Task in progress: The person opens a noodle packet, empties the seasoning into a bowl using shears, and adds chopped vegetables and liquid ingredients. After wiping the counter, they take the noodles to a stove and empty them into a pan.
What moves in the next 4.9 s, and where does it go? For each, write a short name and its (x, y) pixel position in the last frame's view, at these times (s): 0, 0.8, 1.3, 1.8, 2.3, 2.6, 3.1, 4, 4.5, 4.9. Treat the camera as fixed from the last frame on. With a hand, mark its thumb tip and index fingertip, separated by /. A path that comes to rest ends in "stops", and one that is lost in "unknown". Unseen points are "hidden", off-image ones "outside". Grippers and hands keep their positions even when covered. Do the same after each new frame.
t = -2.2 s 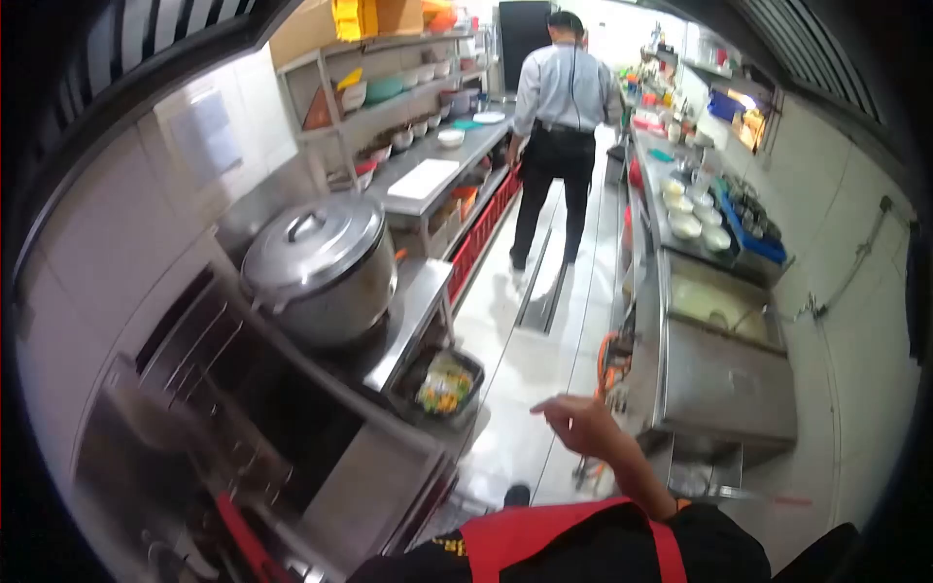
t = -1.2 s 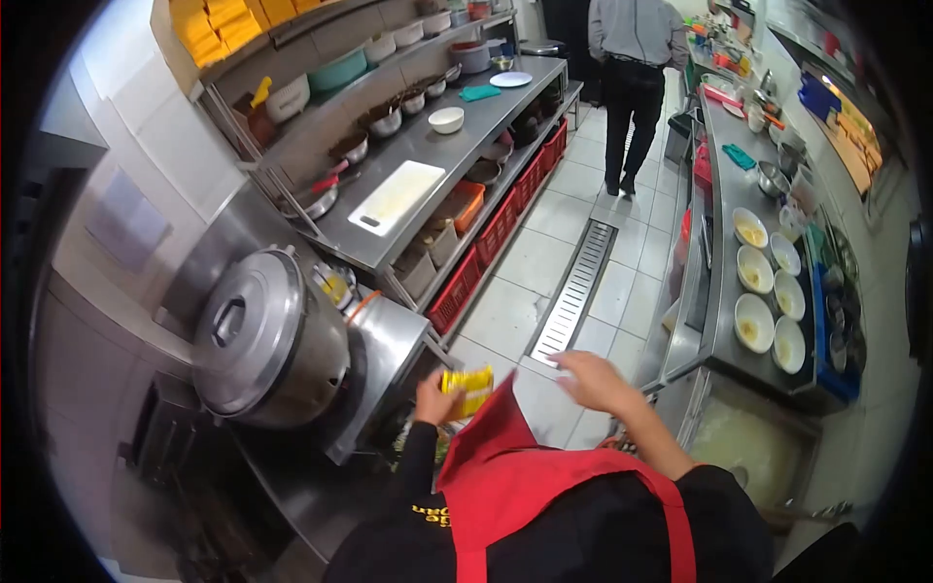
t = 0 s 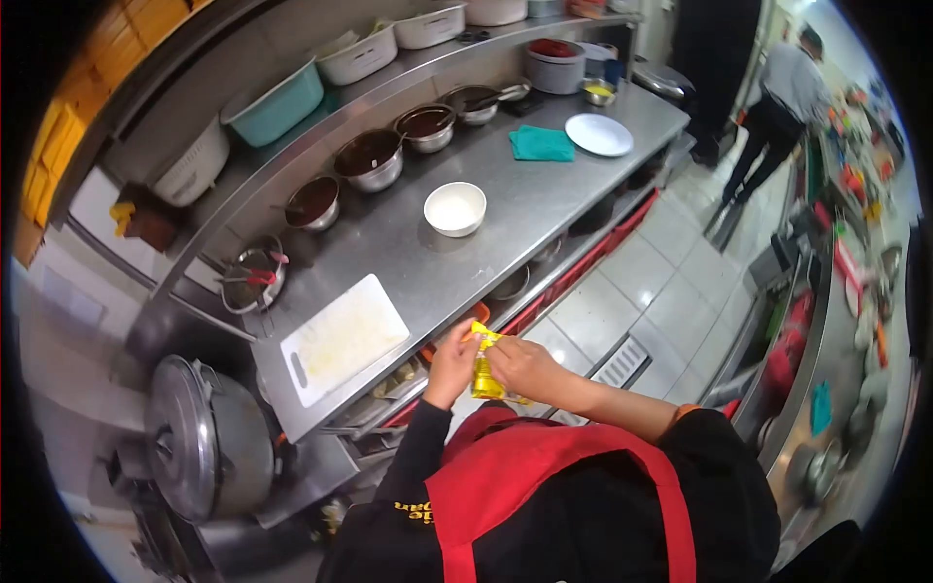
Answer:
yellow noodle packet: (487, 361) (466, 190) (477, 156) (485, 150) (488, 143) (487, 146) (487, 138) stops
left hand: (478, 337)/(474, 330) (460, 187)/(460, 178) (465, 157)/(462, 155) (475, 152)/(472, 151) (483, 145)/(473, 138) (480, 146)/(476, 143) (478, 140)/(477, 138) (462, 132)/(463, 133) stops
right hand: (498, 365)/(497, 358) (471, 186)/(472, 179) (478, 151)/(478, 144) (491, 144)/(487, 138) (483, 135)/(483, 132) (484, 136)/(485, 134) (494, 132)/(493, 129) (502, 134)/(496, 128) (490, 122)/(489, 110) (494, 118)/(492, 110)

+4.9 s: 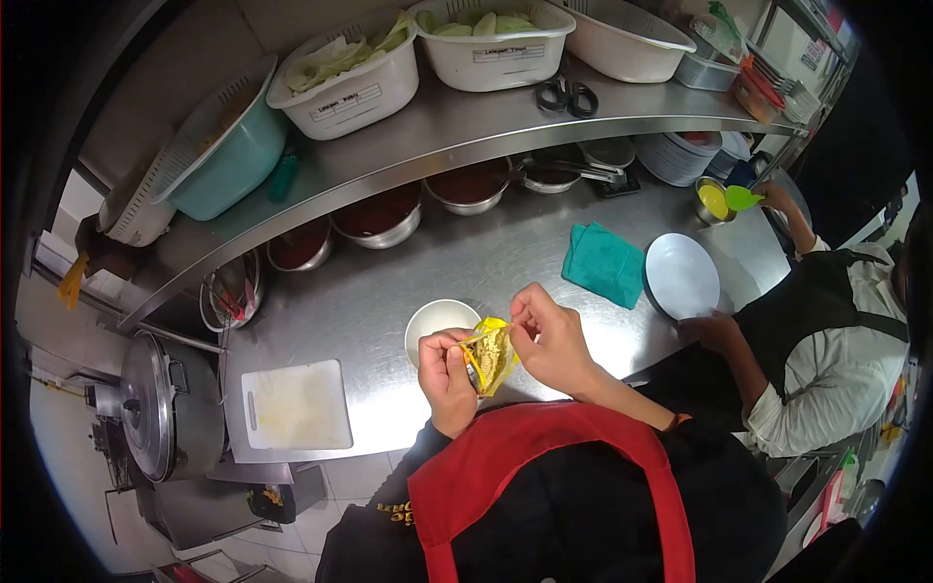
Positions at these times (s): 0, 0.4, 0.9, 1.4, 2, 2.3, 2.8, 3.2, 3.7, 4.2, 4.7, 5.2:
yellow noodle packet: (488, 357) (494, 362) (461, 322) (458, 311) (465, 324) (471, 331) (474, 333) (475, 331) (472, 328) (467, 333) stops
left hand: (456, 346)/(459, 344) (464, 332)/(466, 333) (418, 306)/(470, 289) (404, 294)/(458, 282) (417, 303)/(463, 294) (423, 303)/(461, 301) (432, 307)/(467, 309) (430, 307)/(465, 307) (420, 309)/(465, 305) stops
right hand: (516, 326)/(519, 313) (505, 337)/(508, 323) (498, 306)/(496, 302) (486, 332)/(486, 301) (488, 340)/(484, 313) (497, 329)/(487, 315) (491, 340)/(488, 323) (496, 335)/(490, 328) (538, 286)/(532, 277) (480, 359)/(483, 327) (478, 357)/(489, 318) (501, 324)/(489, 314)

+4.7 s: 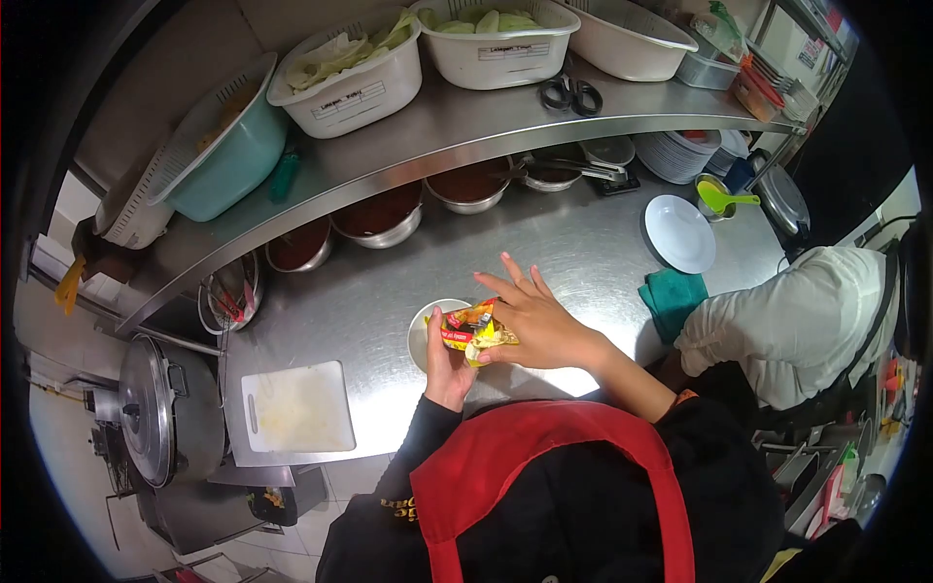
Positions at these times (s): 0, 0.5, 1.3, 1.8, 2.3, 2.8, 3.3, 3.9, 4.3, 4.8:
yellow noodle packet: (475, 332) (474, 337) (486, 343) (508, 353) (510, 347) (500, 314) (520, 317) (510, 339) (527, 306) (589, 300)
silver seasoning sachet: hidden (537, 319) (526, 311) (520, 306) stops
left hand: (433, 308)/(471, 305) (426, 308)/(474, 303) (423, 312)/(479, 308) (504, 361)/(495, 327) (513, 373)/(497, 329) (492, 331)/(475, 298) (524, 328)/(514, 288) (506, 373)/(495, 310) (529, 329)/(511, 294) (461, 286)/(456, 256)
right hand: (485, 357)/(495, 318) (508, 324)/(497, 314) (513, 353)/(497, 303) (524, 357)/(516, 323) (529, 376)/(518, 337) (665, 243)/(671, 225) (539, 330)/(540, 276) (537, 390)/(521, 344) (531, 343)/(537, 302) (585, 321)/(589, 299)

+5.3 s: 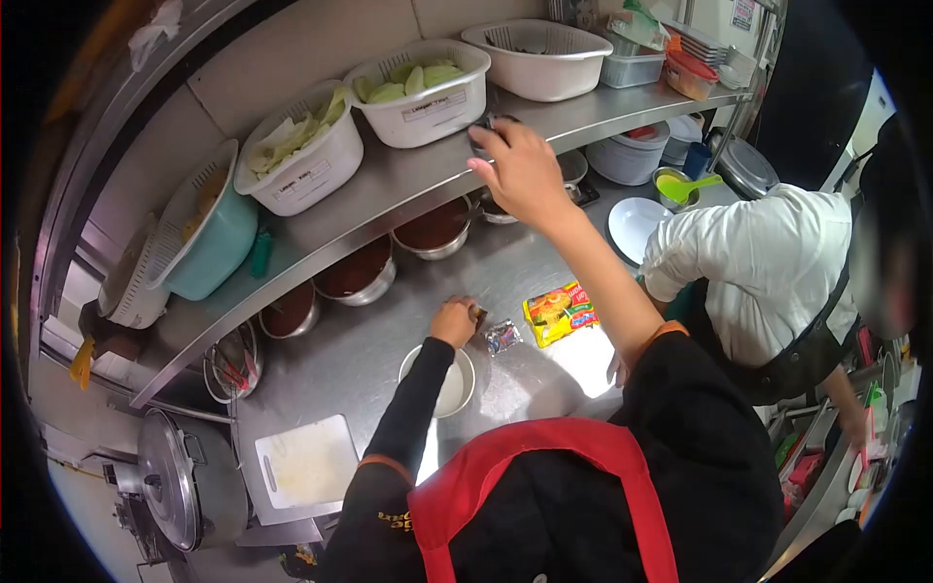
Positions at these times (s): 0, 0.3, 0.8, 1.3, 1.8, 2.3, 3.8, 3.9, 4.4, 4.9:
clear sachet of brown seasoning oil: (475, 313) (468, 313) (467, 319) (482, 350) (470, 356) (464, 352) (422, 368) (422, 368) (420, 368) (456, 348)
black-handled kitchen shears: (494, 128) (519, 138) (568, 196) (519, 317) (513, 328) (502, 325) (473, 368) (471, 369) (461, 368) (482, 340)
left hand: (473, 319)/(470, 304) (470, 328)/(459, 302) (446, 317)/(448, 318) (469, 358)/(463, 345) (483, 365)/(482, 354) (462, 361)/(461, 351) (439, 380)/(441, 371) (438, 380)/(439, 370) (439, 378)/(440, 370) (455, 353)/(457, 348)
right hand: (485, 167)/(487, 139) (524, 143)/(537, 134) (575, 235)/(576, 194) (491, 343)/(499, 315) (483, 352)/(490, 324) (481, 365)/(483, 327) (505, 405)/(480, 358) (506, 404)/(481, 357) (489, 407)/(466, 360) (500, 377)/(497, 337)

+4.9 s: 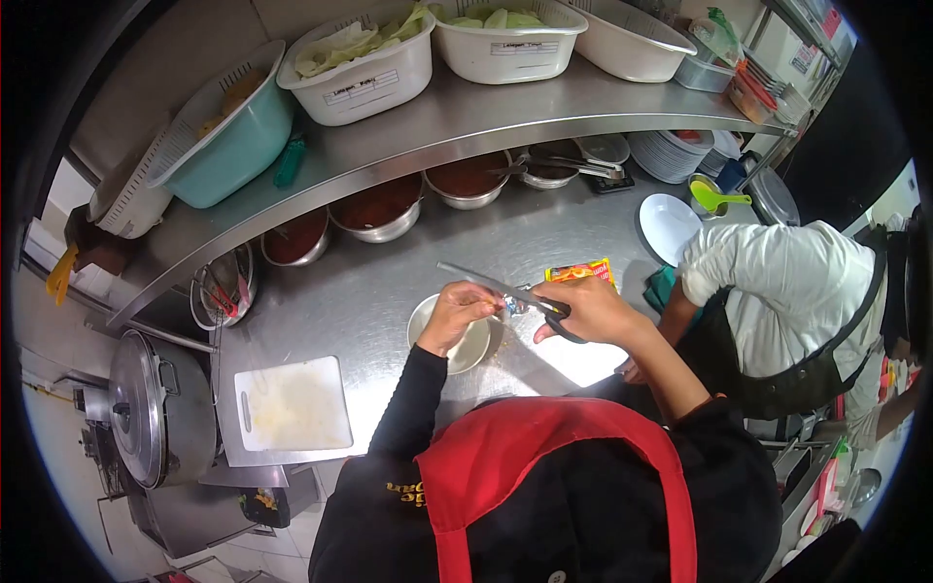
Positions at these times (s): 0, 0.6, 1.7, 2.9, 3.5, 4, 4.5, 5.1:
clear sachet of brown seasoning oil: (488, 303) (449, 331) (448, 327) (453, 324) (322, 458) (254, 563) (239, 509) hidden
black-handled kitchen shears: (528, 299) (540, 301) (548, 312) stops
left hand: (492, 308)/(494, 302) (439, 344)/(439, 336) (444, 329)/(443, 326) (408, 369)/(389, 350) (320, 568)/(312, 559) outside outside (230, 554)/(230, 547)
right hand: (538, 341)/(539, 298) (555, 329)/(559, 305) (455, 329)/(457, 324) (457, 322)/(455, 318) (328, 462)/(321, 453) (254, 562)/(250, 557) (238, 504)/(236, 502) (312, 509)/(314, 495)

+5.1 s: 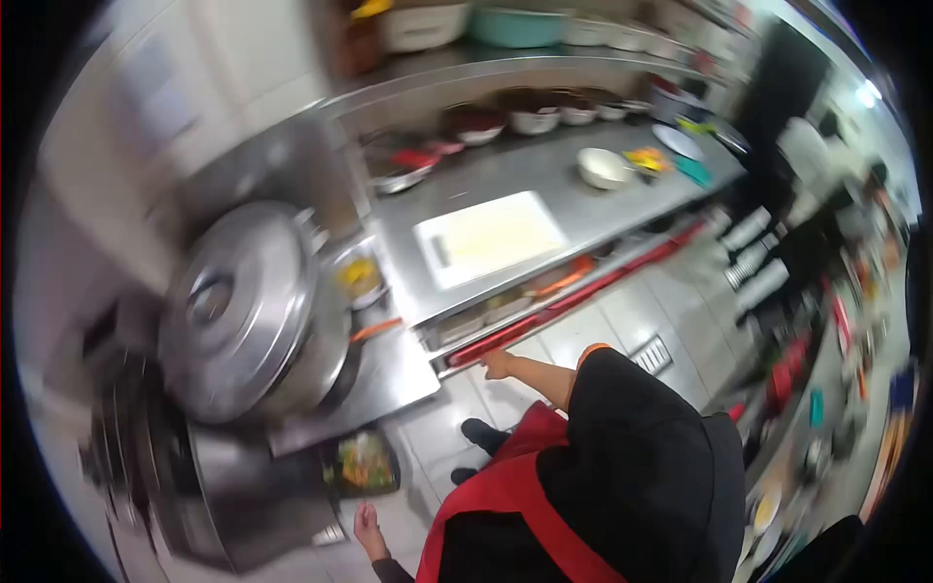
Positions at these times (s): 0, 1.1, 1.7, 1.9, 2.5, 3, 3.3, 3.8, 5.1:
silver seasoning sachet: (618, 161) (618, 161) (618, 161) (618, 161) (618, 161) (618, 161) (618, 161) (617, 163) (636, 137)
black-handled kitchen shears: (635, 169) (635, 169) (635, 169) (635, 169) (635, 169) (635, 169) (635, 169) (636, 169) (627, 128)
teal cloth: (692, 171) (692, 171) (695, 166) (657, 186) (607, 207) (610, 212) (603, 213) (604, 224) (604, 224)
left hand: (371, 508)/(364, 502) (615, 195)/(608, 184) (655, 185)/(653, 180) (657, 177)/(651, 175) (627, 191)/(613, 179) (637, 194)/(624, 179) (635, 183)/(624, 168) (614, 164)/(604, 152) (594, 136)/(582, 129)
right hand: (490, 382)/(486, 368) (689, 194)/(694, 189) (695, 167)/(698, 166) (671, 187)/(667, 179) (628, 189)/(615, 175) (642, 176)/(631, 165) (653, 156)/(645, 144) (645, 173)/(644, 166) (637, 130)/(632, 121)

